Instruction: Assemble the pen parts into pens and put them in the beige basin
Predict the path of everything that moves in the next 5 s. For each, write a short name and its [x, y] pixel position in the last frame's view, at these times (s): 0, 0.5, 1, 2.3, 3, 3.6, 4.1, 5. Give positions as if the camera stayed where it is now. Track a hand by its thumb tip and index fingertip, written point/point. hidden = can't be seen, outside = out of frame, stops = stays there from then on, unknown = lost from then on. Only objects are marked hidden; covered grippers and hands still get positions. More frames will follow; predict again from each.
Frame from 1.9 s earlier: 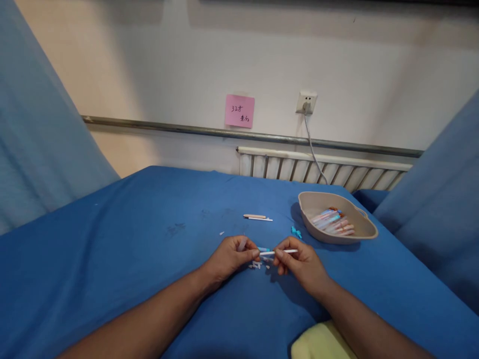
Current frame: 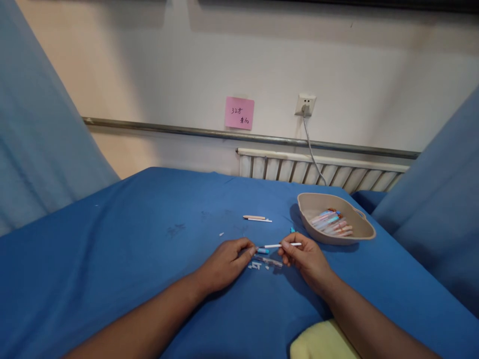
white pen refill: [279, 245] [267, 265] [269, 259] [235, 228] stops
translucent pen grip section: [252, 249] [256, 267] [260, 265] [230, 242] stops
translucent patterned pen barrel: [272, 261] hidden hidden [270, 258] [277, 244] [276, 247] [280, 248] [281, 241]
left hand: [256, 249]/[256, 260] [269, 269]/[273, 277] [269, 263]/[268, 271] [239, 229]/[239, 228] stops
right hand: [284, 242]/[283, 248] [273, 271]/[266, 241] [283, 250]/[269, 242] [278, 266]/[273, 263] [282, 246]/[281, 252] [282, 246]/[281, 251] [283, 248]/[281, 249] [285, 242]/[284, 243]

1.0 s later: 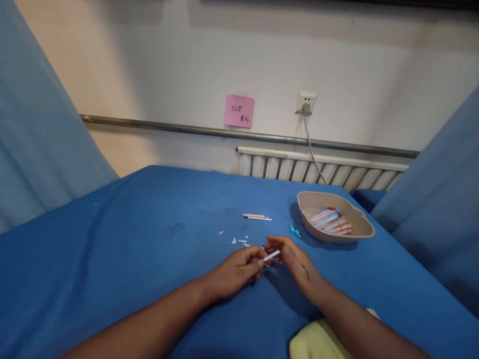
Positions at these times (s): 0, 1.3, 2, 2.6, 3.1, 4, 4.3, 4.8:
white pen refill: [269, 257] [235, 226] [235, 225] [236, 227] [236, 227] [237, 227] [238, 227] [249, 237]
translucent pen grip section: [260, 262] [230, 240] [227, 239] [229, 241] [229, 241] [229, 241] [230, 241] [242, 242]
translucent patterned pen barrel: hidden [269, 256] [276, 242] [276, 245] [279, 246] [280, 239] [279, 239] [276, 238]
turquoise pen barrel: [261, 248] [261, 248] [261, 248] [261, 248] [261, 248] [261, 248] [260, 249] [278, 244]
left hand: [269, 260]/[268, 269] [238, 227]/[239, 227] [237, 228]/[237, 226] [240, 228]/[240, 228] [239, 227]/[240, 228] [240, 229]/[240, 228] [241, 229]/[241, 229] [250, 240]/[250, 243]
right hand: [283, 248]/[269, 240] [278, 264]/[273, 261] [282, 245]/[280, 250] [282, 244]/[281, 249] [283, 246]/[281, 247] [285, 240]/[284, 241] [278, 254]/[265, 247] [281, 243]/[280, 245]

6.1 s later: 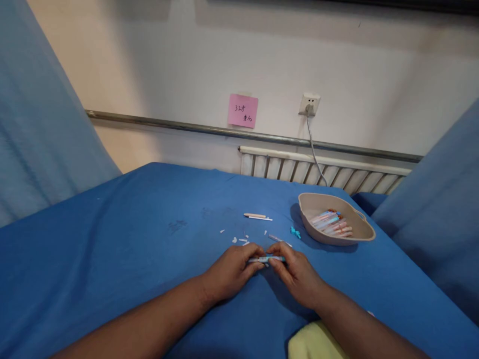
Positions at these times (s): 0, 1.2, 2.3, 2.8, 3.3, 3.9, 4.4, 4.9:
white pen refill: [255, 260] hidden hidden hidden [266, 247] [257, 232] stops
translucent pen grip section: [251, 260] hidden hidden hidden [257, 253] [249, 240] stops
turquoise pen barrel: [271, 259] [262, 268] [262, 264] [277, 250] [289, 236] [284, 237] [280, 248] [278, 267]
left hand: [263, 266]/[266, 263] [261, 275]/[271, 251] [264, 271]/[268, 254] [269, 256]/[269, 262] [265, 252]/[260, 256] [256, 238]/[252, 244] stops
right hand: [272, 262]/[268, 256] [268, 265]/[271, 275] [270, 259]/[271, 272] [273, 251]/[274, 254] [286, 234]/[284, 240] [280, 236]/[280, 240] [275, 247]/[275, 248] [286, 243]/[281, 235]

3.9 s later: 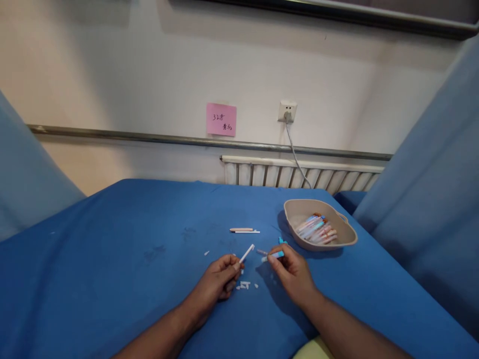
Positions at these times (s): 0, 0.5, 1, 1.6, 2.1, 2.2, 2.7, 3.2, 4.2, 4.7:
white pen refill: [245, 255] [244, 255] [243, 255] [244, 263] [245, 278] [246, 280] hidden hidden hidden hidden
translucent pen grip section: [237, 265] [237, 265] [235, 263] [231, 271] [236, 282] [238, 283] [241, 288] stops
translucent patterned pen barrel: [263, 252] [263, 252] [267, 256] [271, 257] [259, 275] [259, 277] [261, 284] [260, 287] stops
turquoise pen barrel: [274, 256] [272, 268] [270, 290] stops
left hand: [244, 263]/[241, 269] [243, 262]/[242, 269] [243, 262]/[240, 268] [240, 270]/[239, 274] [247, 283]/[247, 286] [249, 283]/[249, 287] [253, 287]/[256, 292] [252, 292]/[255, 295] stops
right hand: [269, 257]/[270, 260] [265, 268]/[266, 269] [277, 260]/[271, 252] [277, 252]/[272, 253] [267, 273]/[262, 276] [266, 277]/[261, 280] [263, 285]/[263, 288] [263, 288]/[265, 289] [262, 296]/[263, 291] [264, 297]/[263, 291]

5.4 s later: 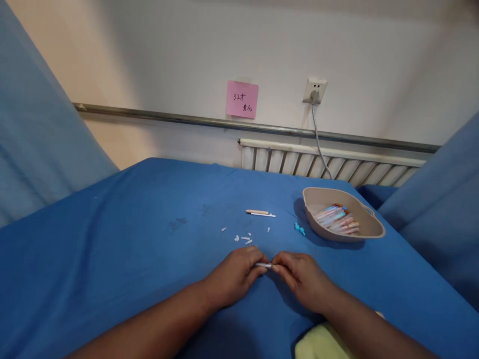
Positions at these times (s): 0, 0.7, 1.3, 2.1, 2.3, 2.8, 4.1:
translucent pen grip section: [260, 264] [256, 263] [257, 262] [266, 258] [261, 250] [254, 253] [254, 257]
translucent patterned pen barrel: [271, 266] [277, 265] [275, 263] [274, 259] [278, 249] [278, 243] [276, 236]
left hand: [268, 268]/[270, 271] [267, 268]/[268, 270] [267, 268]/[269, 269] [266, 260]/[268, 263] [261, 248]/[262, 256] [259, 238]/[264, 252] [266, 248]/[266, 251]
right hand: [276, 269]/[273, 270] [277, 269]/[276, 269] [277, 267]/[275, 270] [277, 257]/[277, 266] [289, 238]/[280, 244] [291, 233]/[291, 241] [292, 232]/[282, 222]

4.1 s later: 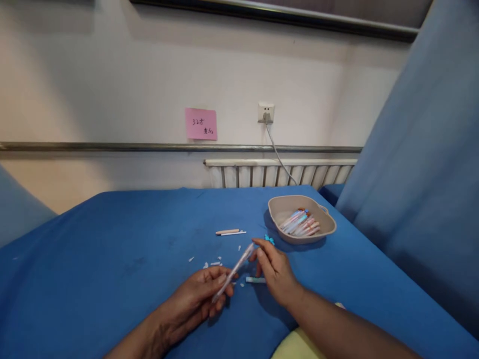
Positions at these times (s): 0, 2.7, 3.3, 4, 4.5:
peach pen grip section: [228, 231] [228, 231] [235, 234] [226, 266] [227, 278]
white pen refill: [234, 233] [234, 233] [241, 234] [248, 267] [255, 260]
left hand: [231, 278]/[234, 279] [220, 253]/[227, 244] [230, 238]/[230, 239] [231, 274]/[230, 279] [227, 282]/[232, 289]
right hand: [258, 252]/[249, 244] [256, 265]/[251, 265] [255, 264]/[249, 263] [259, 248]/[260, 256] [269, 241]/[268, 250]

